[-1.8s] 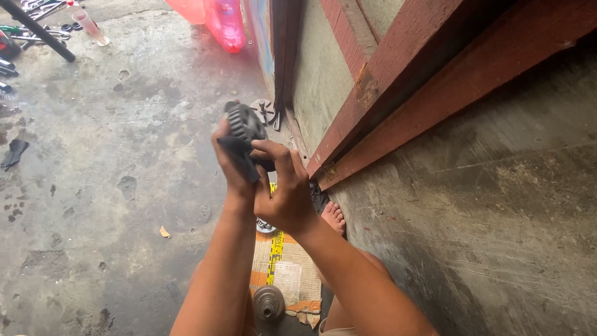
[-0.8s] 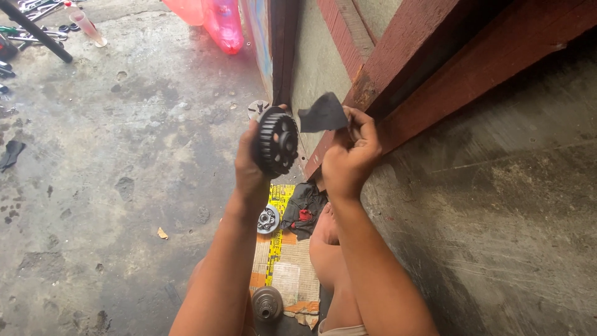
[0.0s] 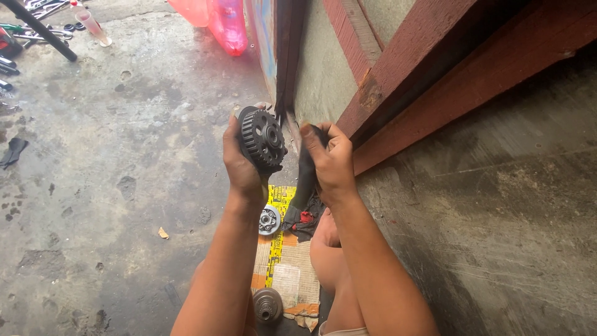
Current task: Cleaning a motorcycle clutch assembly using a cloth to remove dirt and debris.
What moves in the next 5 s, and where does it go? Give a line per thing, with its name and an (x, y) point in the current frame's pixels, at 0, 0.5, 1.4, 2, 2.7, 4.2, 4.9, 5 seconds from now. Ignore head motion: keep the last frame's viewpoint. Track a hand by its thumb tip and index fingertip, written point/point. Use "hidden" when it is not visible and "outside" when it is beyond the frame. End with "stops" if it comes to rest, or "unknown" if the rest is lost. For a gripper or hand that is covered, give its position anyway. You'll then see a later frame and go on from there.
toothed clutch hub with holes: (262, 139) (266, 141) (279, 149) (260, 146) (264, 146) (280, 135) stops
black wiping cloth: (306, 173) (282, 135) (295, 157) (290, 157) (286, 146) (302, 139) stops
left hand: (233, 120)/(262, 109) (241, 117)/(278, 119) (262, 125)/(286, 120) (237, 123)/(265, 128) (242, 125)/(271, 129) (258, 123)/(278, 119) stops
right hand: (304, 125)/(309, 141) (287, 139)/(290, 124) (300, 139)/(305, 131) (298, 140)/(298, 136) (273, 146)/(279, 133) (291, 131)/(294, 126) (290, 131)/(293, 120) (289, 132)/(291, 120)

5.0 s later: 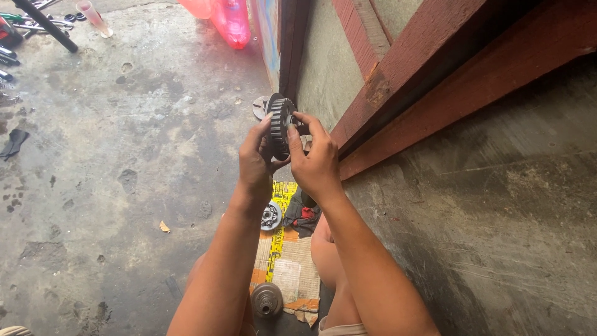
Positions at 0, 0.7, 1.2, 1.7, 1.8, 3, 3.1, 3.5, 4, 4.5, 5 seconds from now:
toothed clutch hub with holes: (282, 126) (277, 131) (276, 131) (281, 129) (282, 129) (285, 132) (286, 134) (289, 133) (299, 126) (299, 124) (288, 118)
black wiping cloth: (304, 131) (306, 200) (306, 200) (307, 200) (308, 200) (311, 199) (312, 199) (314, 198) hidden hidden hidden
left hand: (261, 121)/(278, 111) (258, 114)/(290, 129) (255, 114)/(291, 128) (255, 116)/(293, 124) (257, 117)/(294, 123) (266, 119)/(295, 118) (267, 119)/(290, 115) (264, 115)/(297, 121) (280, 114)/(294, 124) (288, 116)/(283, 114) (302, 123)/(286, 107)
right hand: (292, 127)/(294, 115) (290, 128)/(287, 117) (291, 128)/(288, 119) (295, 127)/(290, 119) (297, 127)/(291, 120) (297, 129)/(290, 122) (298, 131)/(290, 124) (303, 130)/(292, 124) (310, 122)/(297, 119) (313, 124)/(302, 116) (302, 127)/(297, 118)

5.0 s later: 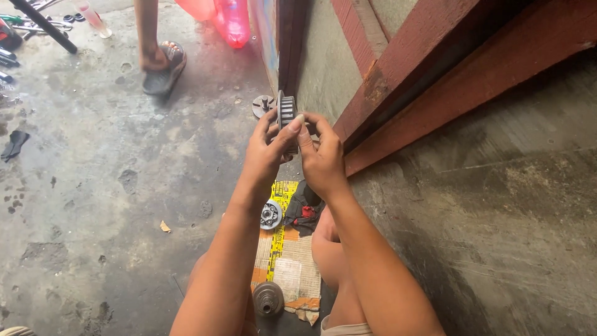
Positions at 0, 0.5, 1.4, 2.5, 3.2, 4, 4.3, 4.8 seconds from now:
toothed clutch hub with holes: (287, 117) (272, 139) (272, 126) (277, 131) (273, 148) (293, 185) (295, 186) (297, 192)
black wiping cloth: hidden (304, 199) (296, 168) (286, 170) hidden hidden hidden (304, 228)
left hand: (301, 122)/(285, 106) (256, 107)/(261, 95) (230, 112)/(252, 95) (255, 110)/(254, 115) (242, 106)/(247, 106) (234, 112)/(257, 108) (234, 112)/(259, 106) (227, 109)/(255, 102)
right hand: (301, 126)/(296, 116) (280, 136)/(281, 131) (291, 123)/(289, 122) (289, 125)/(293, 120) (284, 140)/(295, 133) (299, 191)/(308, 183) (301, 195)/(310, 192) (307, 206)/(312, 206)

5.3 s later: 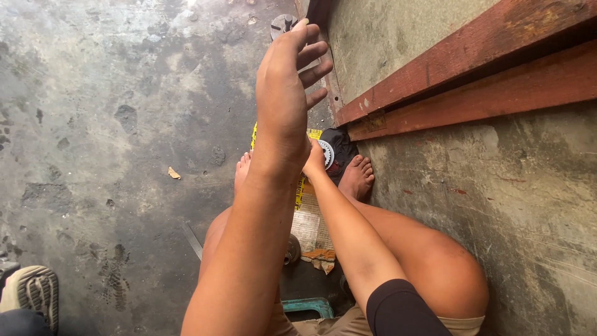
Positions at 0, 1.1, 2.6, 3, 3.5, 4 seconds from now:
right hand: (293, 144)/(302, 141) (296, 162)/(304, 146) (299, 148)/(304, 149) (300, 150)/(302, 143) (326, 161)/(326, 146) (322, 161)/(320, 155)

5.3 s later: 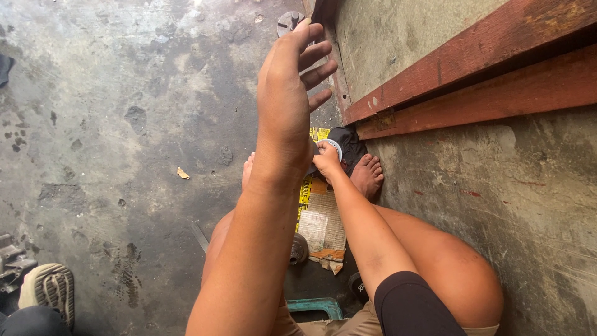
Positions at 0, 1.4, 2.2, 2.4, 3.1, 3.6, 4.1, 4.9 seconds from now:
black wiping cloth: (315, 152) hidden hidden hidden (416, 81) (409, 88) (388, 77) (418, 88)
silver clutch assembly with springs: hidden hidden hidden hidden (388, 76) (372, 102) (335, 102) (367, 107)
left hand: (297, 36)/(325, 32) (287, 33)/(316, 28) (271, 29)/(302, 23) (278, 30)/(308, 25) outside/(359, 9) (341, 51)/(372, 40) (303, 54)/(351, 35) (357, 77)/(388, 53)
right hand: (310, 157)/(312, 150) (369, 161)/(373, 157) (295, 172)/(298, 157) (291, 165)/(295, 150) (411, 106)/(411, 37) (409, 133)/(415, 43) (395, 128)/(380, 68) (456, 105)/(407, 41)

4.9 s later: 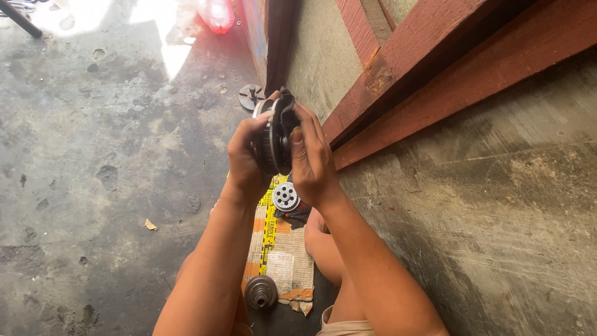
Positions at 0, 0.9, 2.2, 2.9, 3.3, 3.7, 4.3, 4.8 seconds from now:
black wiping cloth: (288, 121) (259, 131) (297, 126) (262, 140) (251, 143) (284, 126) (299, 122) (257, 158)
silver clutch assembly with springs: (271, 136) (235, 121) (278, 137) (235, 125) (242, 113) (270, 121) (257, 128) (240, 121)
left hand: (258, 118)/(281, 102) (196, 106)/(234, 99) (271, 130)/(280, 91) (195, 112)/(226, 105) (235, 106)/(241, 94) (274, 130)/(270, 88) (209, 111)/(239, 100) (204, 108)/(229, 108)
right hand: (302, 129)/(284, 95) (255, 155)/(254, 130) (308, 126)/(287, 112) (265, 151)/(262, 139) (246, 170)/(253, 134) (281, 143)/(270, 117) (301, 130)/(282, 131) (267, 171)/(264, 156)

